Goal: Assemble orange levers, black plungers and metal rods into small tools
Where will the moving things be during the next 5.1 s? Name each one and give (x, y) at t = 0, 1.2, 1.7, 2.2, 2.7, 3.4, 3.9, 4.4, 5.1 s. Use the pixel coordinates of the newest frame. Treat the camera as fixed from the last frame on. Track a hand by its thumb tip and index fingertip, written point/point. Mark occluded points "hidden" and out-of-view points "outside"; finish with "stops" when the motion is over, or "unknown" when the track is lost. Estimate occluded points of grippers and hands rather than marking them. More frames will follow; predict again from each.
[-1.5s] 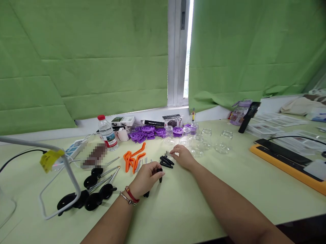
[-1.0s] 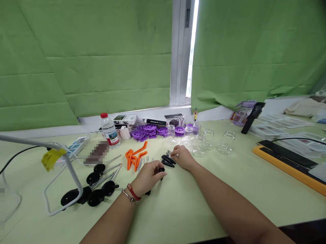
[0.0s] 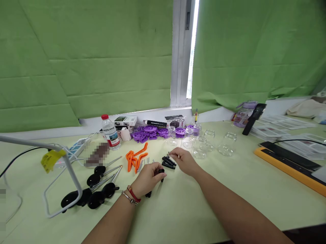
black plastic plunger tube: (162, 175) (161, 176) (161, 175) (162, 179) (161, 178) (158, 187) (157, 190) (155, 192) (155, 192)
black plastic plunger tube: (168, 166) (168, 166) (168, 166) (168, 166) (168, 166) (168, 166) (166, 169) (161, 162) (161, 176)
small metal spring: (169, 155) (166, 163) (162, 165) (162, 169) hidden hidden hidden hidden hidden
left hand: (166, 174)/(163, 174) (167, 175)/(164, 175) (167, 175)/(164, 175) (166, 175)/(165, 176) (164, 173)/(163, 171) (164, 180)/(163, 178) (162, 181)/(161, 176) (163, 168)/(162, 164) (169, 177)/(163, 179)
right hand: (172, 156)/(169, 157) (169, 164)/(166, 157) (164, 168)/(163, 161) (167, 171)/(161, 170) (172, 158)/(169, 156) (170, 170)/(171, 168) (171, 171)/(172, 172) (165, 168)/(167, 170) (173, 158)/(169, 158)

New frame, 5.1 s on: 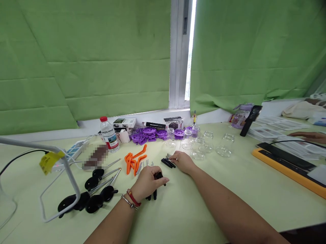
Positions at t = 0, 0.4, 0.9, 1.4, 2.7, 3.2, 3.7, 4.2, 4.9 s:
right hand: (172, 160)/(168, 160) (172, 160)/(168, 160) (171, 161)/(167, 161) (171, 160)/(168, 161) (164, 173)/(159, 174) (178, 156)/(173, 152) (175, 159)/(172, 158) (176, 158)/(175, 159) (177, 158)/(177, 158)

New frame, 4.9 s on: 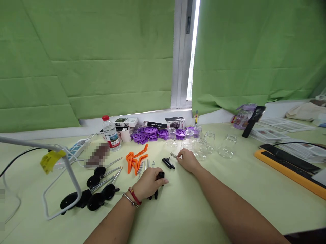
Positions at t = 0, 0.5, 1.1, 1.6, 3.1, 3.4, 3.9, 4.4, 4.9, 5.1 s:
black plastic plunger tube: (161, 176) (161, 176) (161, 177) (161, 177) (161, 177) (161, 176) (165, 183) (162, 187) stops
small metal spring: (176, 157) (177, 158) (178, 156) (180, 159) (164, 172) hidden hidden hidden hidden hidden
small metal spring: (175, 157) (174, 158) (176, 157) hidden (186, 157) stops
left hand: (168, 181)/(162, 182) (168, 180)/(161, 182) (168, 180)/(162, 182) (168, 181)/(162, 182) (168, 181)/(164, 183) (167, 181)/(165, 181) (158, 165)/(158, 169) (160, 174)/(163, 177) stops
right hand: (178, 158)/(178, 158) (180, 160)/(177, 157) (180, 157)/(176, 154) (182, 161)/(179, 159) (168, 174)/(164, 173) (166, 178)/(163, 179) (165, 174)/(165, 175) (164, 173)/(164, 175) (172, 164)/(173, 163) (169, 166)/(170, 163)

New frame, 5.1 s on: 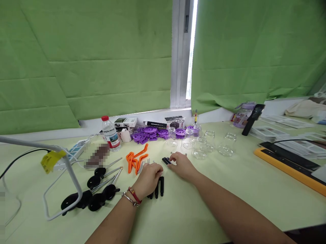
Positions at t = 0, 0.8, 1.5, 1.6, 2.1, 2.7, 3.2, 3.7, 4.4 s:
black plastic plunger tube: (167, 162) (162, 165) (165, 174) stops
small metal spring: (186, 155) (186, 155) (186, 155) (186, 155) (186, 155) (186, 155) (186, 154) (186, 154) (167, 166)
left hand: (160, 171)/(163, 175) (162, 166)/(162, 162) (170, 178)/(168, 178) (171, 178)/(168, 178) (170, 180)/(168, 179) (170, 179)/(169, 179) (171, 179)/(170, 179) (173, 179)/(168, 183) (172, 178)/(167, 183)
right hand: (169, 165)/(170, 162) (167, 168)/(168, 169) (171, 161)/(169, 161) (171, 161)/(169, 161) (171, 160)/(169, 163) (167, 173)/(163, 174) (185, 155)/(185, 155) (189, 161)/(186, 160) (167, 173)/(163, 163)

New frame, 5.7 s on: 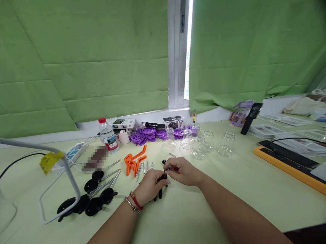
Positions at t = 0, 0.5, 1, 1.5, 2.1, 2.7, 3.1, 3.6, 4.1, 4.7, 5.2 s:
black plastic plunger tube: (164, 178) (163, 177) (168, 186) (166, 187) (166, 192) stops
black plastic plunger tube: (164, 162) (164, 162) (164, 162) (164, 162) (163, 164) (165, 182) (165, 182) (167, 180) stops
small metal spring: (172, 155) (172, 155) (172, 155) (172, 155) (172, 155) (172, 155) (172, 155) (172, 155) (172, 156) (172, 156) (166, 166)
left hand: (171, 180)/(165, 186) (170, 179)/(164, 185) (166, 179)/(165, 171) (171, 192)/(170, 176) (162, 174)/(159, 163) (170, 178)/(170, 179) (173, 183)/(171, 182) (173, 182)/(170, 183) (172, 181)/(171, 183) (173, 182)/(169, 187) (172, 182)/(168, 188)
right hand: (169, 173)/(165, 173) (168, 179)/(166, 179) (166, 176)/(168, 176) (165, 176)/(166, 176) (167, 167)/(168, 169) (169, 161)/(166, 158) (169, 161)/(167, 164) (167, 176)/(164, 175) (171, 160)/(168, 160) (175, 158)/(174, 159) (173, 171)/(168, 165)

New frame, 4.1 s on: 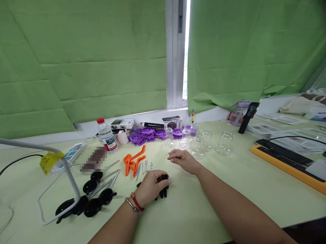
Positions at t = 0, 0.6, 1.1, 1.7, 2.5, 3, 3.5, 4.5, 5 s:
black plastic plunger tube: (161, 194) (161, 194) (161, 194) (161, 194) (161, 194) (161, 194) (161, 194) (155, 197) hidden
black plastic plunger tube: (165, 179) (165, 179) (165, 179) (165, 179) (163, 179) (163, 179) (169, 183) (164, 194) (170, 179)
small metal spring: (171, 155) (171, 156) (165, 166) (165, 167) (165, 175) hidden hidden hidden hidden
left hand: (172, 181)/(170, 183) (172, 181)/(169, 187) (172, 182)/(168, 188) (171, 182)/(168, 187) (172, 182)/(166, 188) (171, 182)/(166, 188) (171, 207)/(171, 173) (160, 210)/(159, 178) (175, 189)/(170, 167)
right hand: (170, 160)/(167, 160) (174, 158)/(173, 159) (173, 171)/(168, 165) (167, 176)/(160, 166) (167, 182)/(166, 179) (167, 181)/(166, 179) (167, 174)/(171, 173) (159, 183)/(155, 172) (169, 186)/(165, 166)

